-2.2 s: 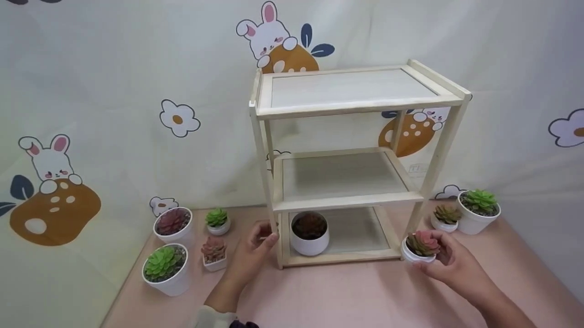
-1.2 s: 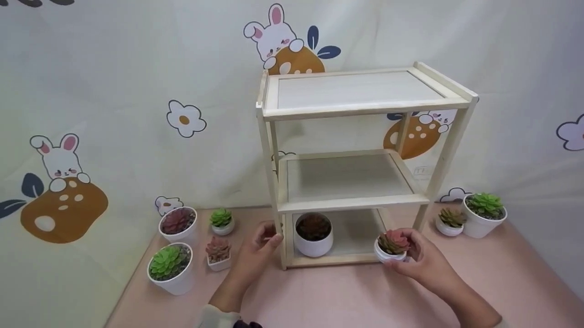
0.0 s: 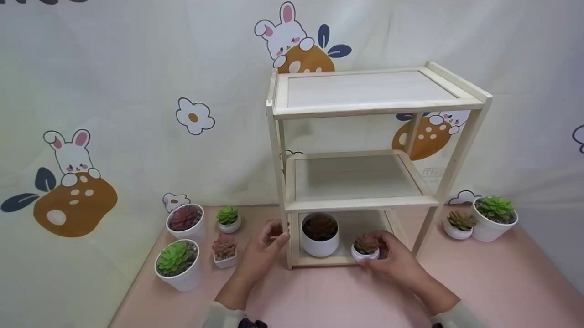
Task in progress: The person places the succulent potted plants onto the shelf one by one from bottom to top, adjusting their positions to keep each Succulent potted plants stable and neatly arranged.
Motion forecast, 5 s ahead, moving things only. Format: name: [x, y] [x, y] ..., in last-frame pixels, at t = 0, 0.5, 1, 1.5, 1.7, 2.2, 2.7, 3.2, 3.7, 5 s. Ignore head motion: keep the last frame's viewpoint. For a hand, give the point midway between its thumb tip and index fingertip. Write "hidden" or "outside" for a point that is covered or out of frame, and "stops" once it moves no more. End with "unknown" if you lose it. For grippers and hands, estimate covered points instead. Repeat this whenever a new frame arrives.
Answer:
reddish succulent in small round white pot: [366, 249] [365, 246] [361, 246] [358, 243] stops
right hand: [360, 252] [359, 250] [358, 250] [356, 248] [357, 249] [359, 251] [363, 247] [373, 246] [402, 234] [473, 217]

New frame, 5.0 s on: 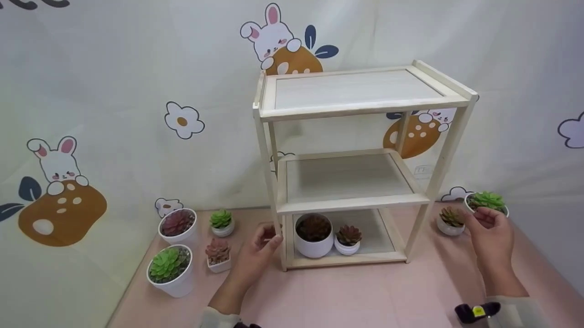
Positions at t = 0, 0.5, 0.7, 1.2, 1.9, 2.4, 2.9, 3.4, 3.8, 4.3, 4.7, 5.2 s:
right hand: [465, 213] [459, 222] [455, 223] [449, 224] [446, 223] [443, 224] [443, 224] [442, 225] [442, 224] [445, 226] [442, 228] [434, 225]

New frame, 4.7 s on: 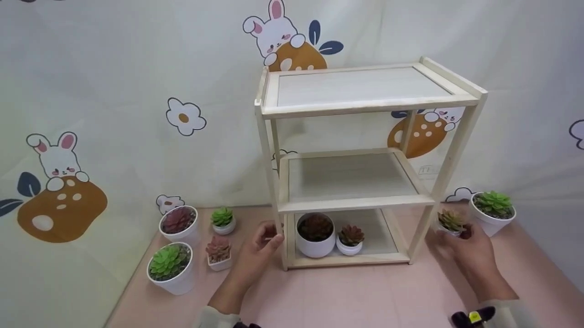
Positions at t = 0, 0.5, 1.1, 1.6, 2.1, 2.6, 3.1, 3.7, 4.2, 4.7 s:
yellow-green succulent in small round white pot: [450, 223] [446, 224] [445, 224] [450, 232] [447, 237] [441, 242] [429, 246] [413, 250] [400, 256] [390, 259]
right hand: [447, 229] [438, 226] [438, 225] [444, 238] [441, 244] [434, 247] [421, 250] [406, 255] [395, 262] [387, 265]

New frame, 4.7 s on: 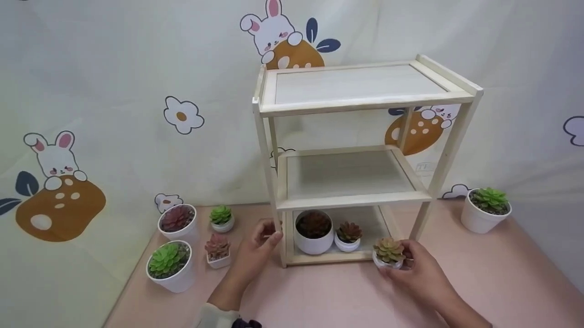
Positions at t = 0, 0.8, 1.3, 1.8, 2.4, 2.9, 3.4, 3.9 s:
yellow-green succulent in small round white pot: [388, 255] [383, 254] [382, 252] [382, 249] [381, 245] [379, 242] [375, 237] [375, 235]
right hand: [385, 261] [380, 260] [379, 258] [379, 256] [379, 253] stops

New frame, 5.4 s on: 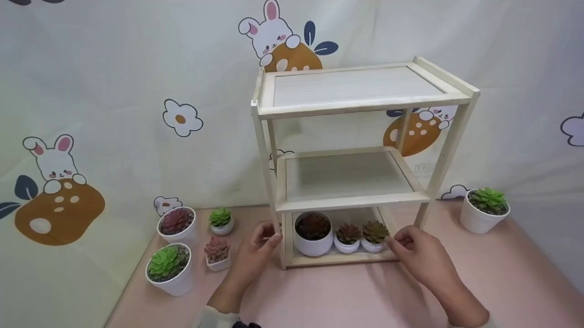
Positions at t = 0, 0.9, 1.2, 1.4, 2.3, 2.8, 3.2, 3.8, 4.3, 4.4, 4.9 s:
right hand: [386, 244] [434, 219] [451, 208] [458, 206] [493, 201] [502, 202] [498, 203] [489, 210] [483, 214] stops

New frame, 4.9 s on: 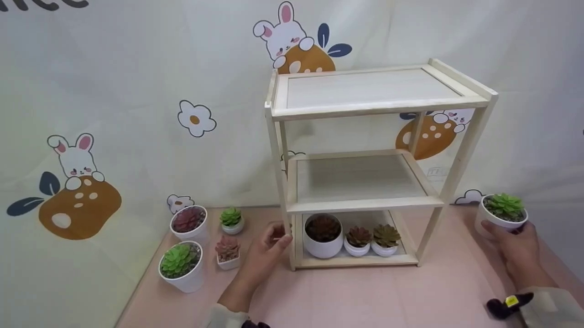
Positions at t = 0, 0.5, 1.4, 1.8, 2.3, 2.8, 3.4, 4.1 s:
green succulent in large tapered white pot: [501, 215] [501, 216] [500, 219] [497, 219] [499, 217] [493, 214] [488, 215] [481, 219]
right hand: [500, 221] [500, 220] [498, 221] [493, 222] [492, 219] [487, 216] [483, 217] [476, 220]

